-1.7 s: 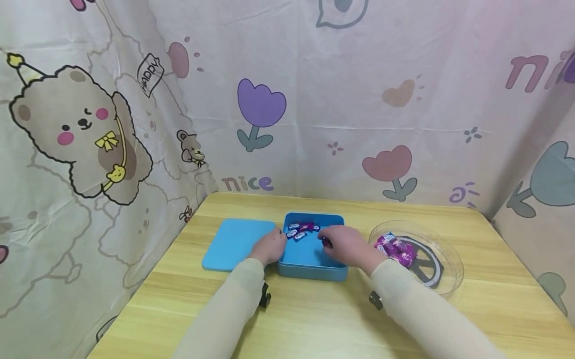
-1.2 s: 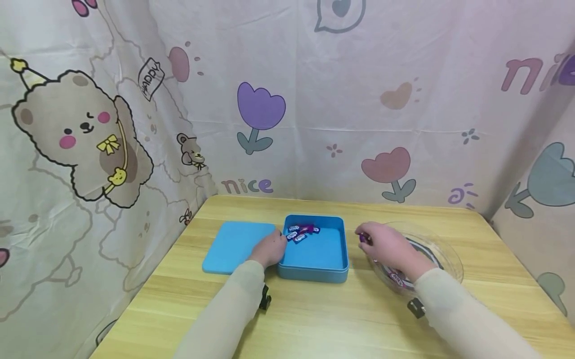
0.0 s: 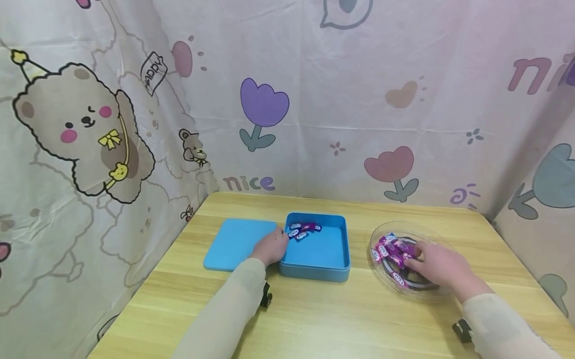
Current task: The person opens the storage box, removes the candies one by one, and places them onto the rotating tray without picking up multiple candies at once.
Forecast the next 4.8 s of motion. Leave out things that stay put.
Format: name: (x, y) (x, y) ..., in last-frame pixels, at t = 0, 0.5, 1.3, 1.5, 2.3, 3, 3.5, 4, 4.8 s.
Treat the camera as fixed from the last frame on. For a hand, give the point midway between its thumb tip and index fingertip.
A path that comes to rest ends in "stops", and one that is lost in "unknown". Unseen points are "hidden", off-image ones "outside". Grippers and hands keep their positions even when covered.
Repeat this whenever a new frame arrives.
blue and white wrapped candy: (302, 235) (302, 235) (302, 235) (302, 235) (302, 237) (309, 244) (314, 249) (317, 251) (362, 234)
right hand: (407, 264) (390, 250) (331, 237) (313, 239) (292, 250) (304, 251) (309, 254) (312, 255) (361, 239)

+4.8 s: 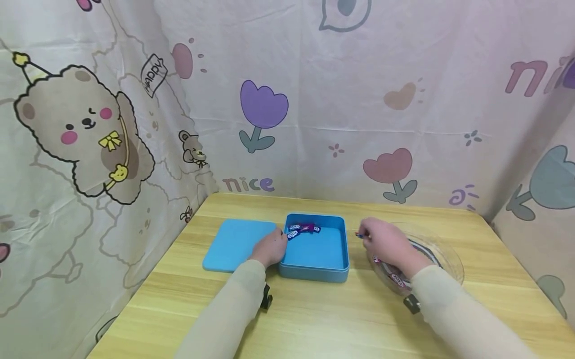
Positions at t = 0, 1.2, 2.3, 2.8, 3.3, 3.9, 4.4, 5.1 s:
blue and white wrapped candy: (361, 235) (421, 260) (426, 263) stops
purple wrapped candy: (308, 227) (308, 227) (308, 227) (308, 227) (307, 230) (305, 232) (307, 238) (315, 244)
blue and white wrapped candy: (295, 227) (295, 227) (295, 227) (295, 227) (295, 227) (295, 227) (298, 233) (305, 239)
right hand: (360, 240) (421, 266) (337, 242) (308, 238) (297, 242) (297, 245) (301, 249) (312, 253)

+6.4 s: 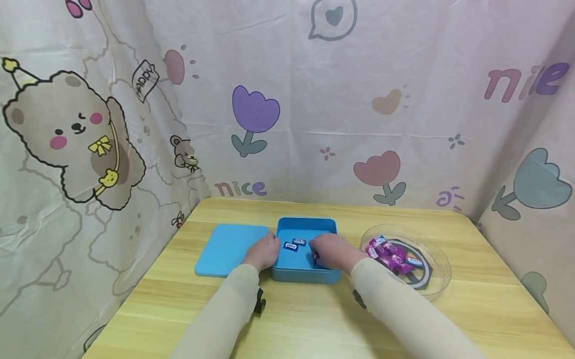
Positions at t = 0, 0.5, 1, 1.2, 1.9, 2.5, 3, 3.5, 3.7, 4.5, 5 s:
purple wrapped candy: (316, 253) (330, 242) (369, 239) (389, 239) (415, 247) (412, 248) stops
right hand: (310, 259) (323, 251) (364, 246) (382, 247) (409, 255) (409, 258) (389, 248) (354, 247) (341, 251) (316, 259) (314, 260)

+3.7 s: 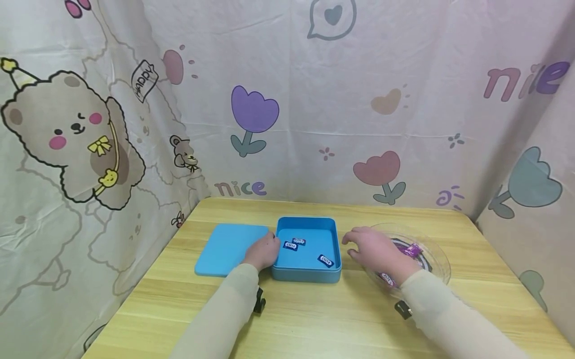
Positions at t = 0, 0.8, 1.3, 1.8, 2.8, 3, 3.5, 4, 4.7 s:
blue and white wrapped candy: (325, 260) (324, 259) (322, 258) (320, 257) (316, 255) (315, 254) (326, 240) (382, 237) (403, 242)
right hand: (341, 250) (316, 258) (314, 259) (313, 258) (312, 258) (310, 258) (318, 244) (379, 241) (401, 248)

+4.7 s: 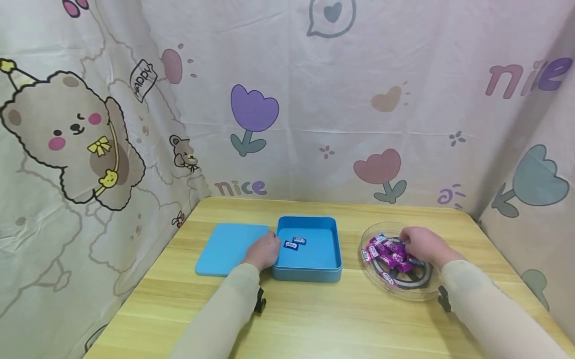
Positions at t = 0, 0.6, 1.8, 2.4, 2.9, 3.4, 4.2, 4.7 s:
blue and white wrapped candy: (291, 245) (291, 245) (291, 245) (292, 247) (297, 251) (300, 253) stops
right hand: (401, 247) (391, 242) (292, 250) (287, 254) (290, 257) (292, 258) (294, 262) (297, 262)

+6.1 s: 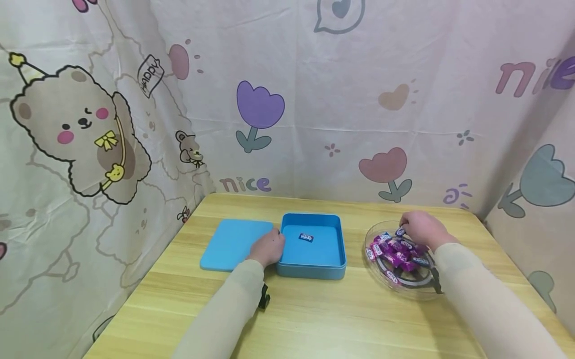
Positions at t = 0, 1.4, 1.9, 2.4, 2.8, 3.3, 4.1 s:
right hand: (399, 229) (356, 226) (317, 237) (300, 242) (300, 243) (304, 246) (305, 250)

